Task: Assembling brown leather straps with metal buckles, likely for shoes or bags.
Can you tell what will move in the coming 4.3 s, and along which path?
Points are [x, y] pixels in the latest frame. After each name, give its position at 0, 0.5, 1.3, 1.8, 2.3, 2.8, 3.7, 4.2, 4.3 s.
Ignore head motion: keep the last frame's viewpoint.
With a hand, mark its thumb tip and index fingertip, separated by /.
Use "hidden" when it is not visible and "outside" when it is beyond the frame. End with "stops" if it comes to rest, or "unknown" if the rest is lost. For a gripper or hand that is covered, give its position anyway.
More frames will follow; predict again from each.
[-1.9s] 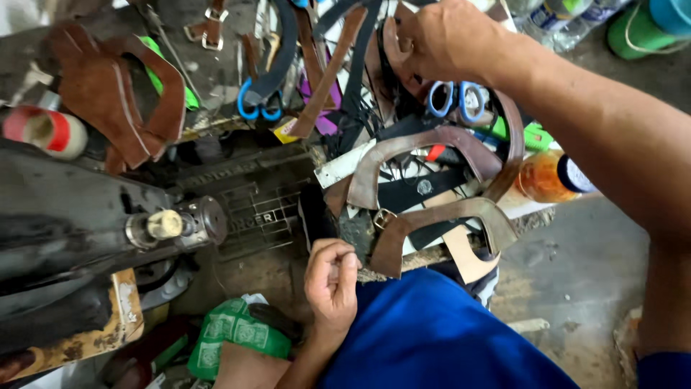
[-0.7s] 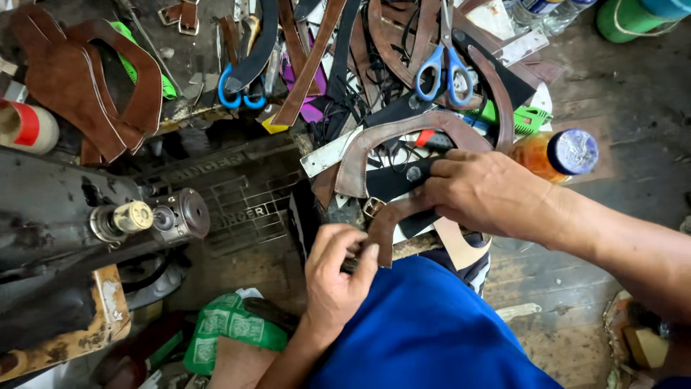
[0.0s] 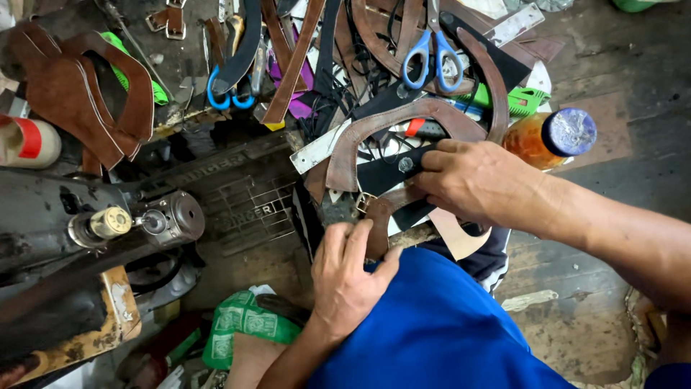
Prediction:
arched brown leather piece: [405, 196] [406, 196] [398, 193] [408, 191] [411, 189] [426, 187] stops
left hand: [397, 246]/[371, 224] [385, 238]/[376, 229] [385, 237]/[370, 229] [385, 238]/[369, 228] [386, 234]/[374, 227] [391, 237]/[377, 227] [395, 233]/[379, 224] stops
right hand: [420, 193]/[421, 190] [414, 195]/[429, 188] [420, 197]/[416, 185] [421, 187]/[419, 169] [433, 200]/[434, 181] [436, 185]/[455, 160] [474, 205]/[491, 191] stops

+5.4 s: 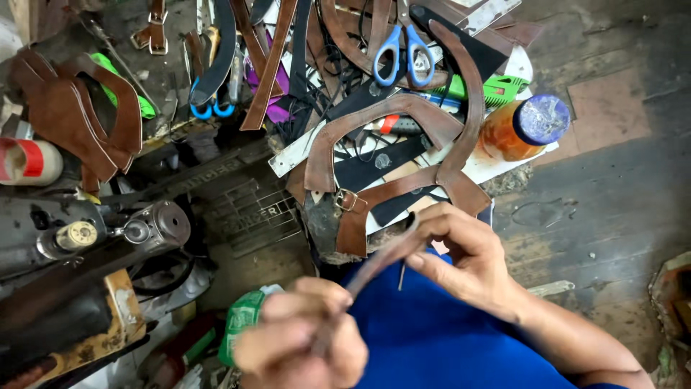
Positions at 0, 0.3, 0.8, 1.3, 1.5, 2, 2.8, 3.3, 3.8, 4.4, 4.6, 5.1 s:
arched brown leather piece: [378, 263] [359, 246] [378, 221] [434, 218] [476, 266] [498, 276] [549, 348] [405, 230] [407, 196] [404, 192] [406, 190] [400, 194]
black-backed leather upper with strap and buckle: [448, 173] [448, 173] [448, 173] [448, 173] [451, 172] [479, 162] [338, 208] [348, 209] [341, 194] stops
left hand: [350, 317]/[313, 323] [327, 301]/[290, 326] [343, 273]/[313, 281] [367, 230]/[369, 226] [440, 185]/[432, 184] [468, 179]/[465, 161] [335, 219]/[351, 175] [333, 213]/[302, 178] [378, 232]/[359, 228] [368, 224]/[357, 219] [366, 225]/[358, 222] [365, 228]/[357, 225]
right hand: [414, 260]/[414, 244] [412, 258]/[416, 240] [431, 236]/[453, 214] [501, 222]/[507, 211] [547, 254]/[548, 244] [576, 265]/[573, 251] [617, 275]/[611, 265] [487, 219]/[491, 209] [464, 206]/[473, 197] [447, 203]/[463, 191] [448, 201]/[464, 194] [450, 203]/[464, 199]

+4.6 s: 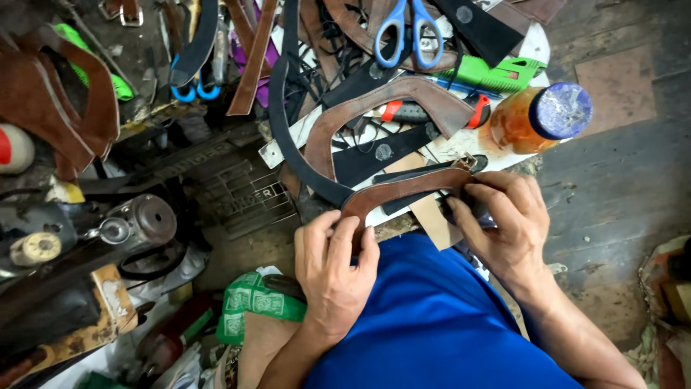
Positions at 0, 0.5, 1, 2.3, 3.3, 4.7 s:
arched brown leather piece: [408, 186] [404, 190] [400, 187] [402, 178] [406, 181] [408, 168]
left hand: [365, 224]/[356, 221] [363, 227]/[355, 224] [362, 217]/[355, 212] [353, 203]/[343, 190] [353, 203]/[349, 192] [253, 276]/[252, 274]
right hand: [452, 197]/[470, 189] [454, 199]/[469, 194] [449, 192]/[466, 185] [443, 192]/[458, 186] [442, 196]/[456, 187] outside

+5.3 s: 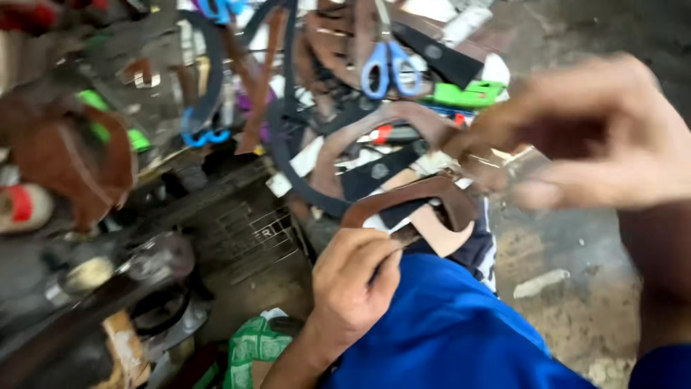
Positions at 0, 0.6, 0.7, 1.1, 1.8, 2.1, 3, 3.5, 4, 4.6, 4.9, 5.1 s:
arched brown leather piece: [410, 192] [419, 207] [419, 208] [416, 209] [389, 199] [296, 164] [417, 202] [421, 210] [423, 212] [420, 224] [425, 233] [425, 236]
black-backed leather upper with strap and buckle: [335, 206] [335, 206] [335, 206] [335, 206] [314, 193] [290, 148] [342, 206] stops
metal buckle on brown leather tab: [475, 168] [494, 186] [489, 188] [473, 185] [523, 190] [506, 201] [474, 197] [458, 190] stops
left hand: [396, 247]/[395, 245] [442, 190]/[449, 188] [439, 189]/[448, 188] [445, 188]/[451, 187] [422, 187]/[425, 175] [362, 167]/[362, 140] [446, 193]/[446, 191] [439, 199]/[444, 194] [436, 195]/[445, 191] [436, 192]/[446, 185] [431, 182]/[434, 182] [435, 180]/[434, 180]
right hand: [501, 191]/[472, 144] [517, 192]/[504, 181] [504, 194]/[493, 168] [481, 188]/[483, 174] [536, 189]/[536, 171] [520, 199]/[519, 184] [485, 193]/[489, 179] [464, 184]/[468, 173] [462, 182]/[465, 171] [461, 184]/[466, 176] [467, 190]/[476, 185] [465, 185]/[473, 183]

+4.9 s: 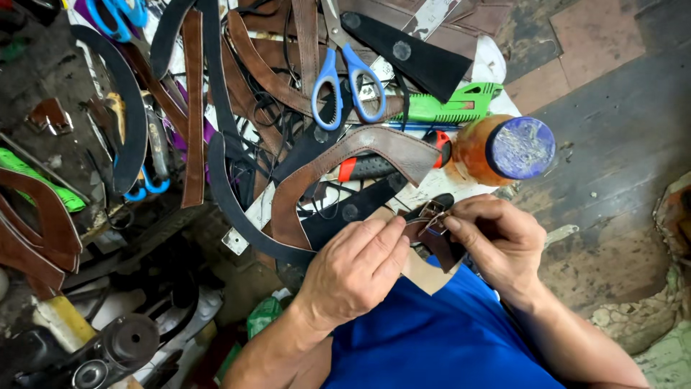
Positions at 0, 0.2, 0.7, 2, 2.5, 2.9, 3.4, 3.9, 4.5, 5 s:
arched brown leather piece: [412, 230] [413, 226] [418, 226] [418, 231] [422, 228] [418, 222] [377, 252] [367, 249] [371, 246] [365, 246]
left hand: [400, 244]/[404, 239] [404, 240]/[404, 236] [408, 241]/[409, 233] [421, 257]/[439, 236] [419, 254]/[442, 229] [417, 252]/[438, 225] [340, 292]/[343, 280] [338, 294]/[321, 296] [337, 287]/[325, 290] [333, 287]/[321, 291]
right hand: [449, 224]/[461, 217] [446, 218]/[457, 216] [445, 212]/[455, 212] [435, 244]/[444, 236] [440, 247]/[438, 235] [433, 245]/[433, 233] [428, 241]/[436, 235] [424, 239]/[431, 232] [428, 232]/[432, 226] [423, 229]/[429, 230]

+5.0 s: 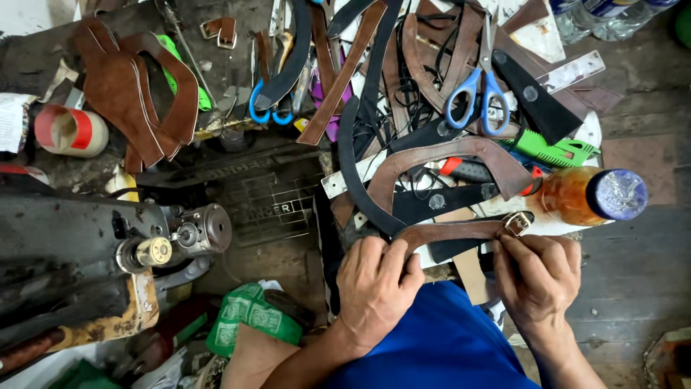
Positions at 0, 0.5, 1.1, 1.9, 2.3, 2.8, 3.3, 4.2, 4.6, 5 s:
arched brown leather piece: [448, 230] [447, 231] [447, 226] [455, 227] [452, 228] [452, 228] [458, 234] [462, 229] stops
curved brown strap with black backing: [425, 89] [425, 89] [434, 95] [386, 77] [414, 102] [376, 62] [353, 102] [352, 184] [349, 182] [349, 176]
left hand: [410, 252]/[402, 250] [418, 253]/[394, 251] [425, 42]/[413, 51] outside [395, 100]/[418, 101] [339, 88]/[354, 71] [335, 128]/[372, 87] [385, 238]/[391, 242] [371, 213]/[381, 217] [367, 204]/[379, 207]
right hand: [499, 237]/[505, 238] [497, 242]/[506, 238] [528, 261]/[538, 257] [544, 264]/[554, 260] [542, 271]/[550, 265] [538, 273]/[546, 265] [533, 271]/[541, 265] [424, 283]/[433, 255] [416, 259]/[422, 234] [414, 253]/[422, 228]

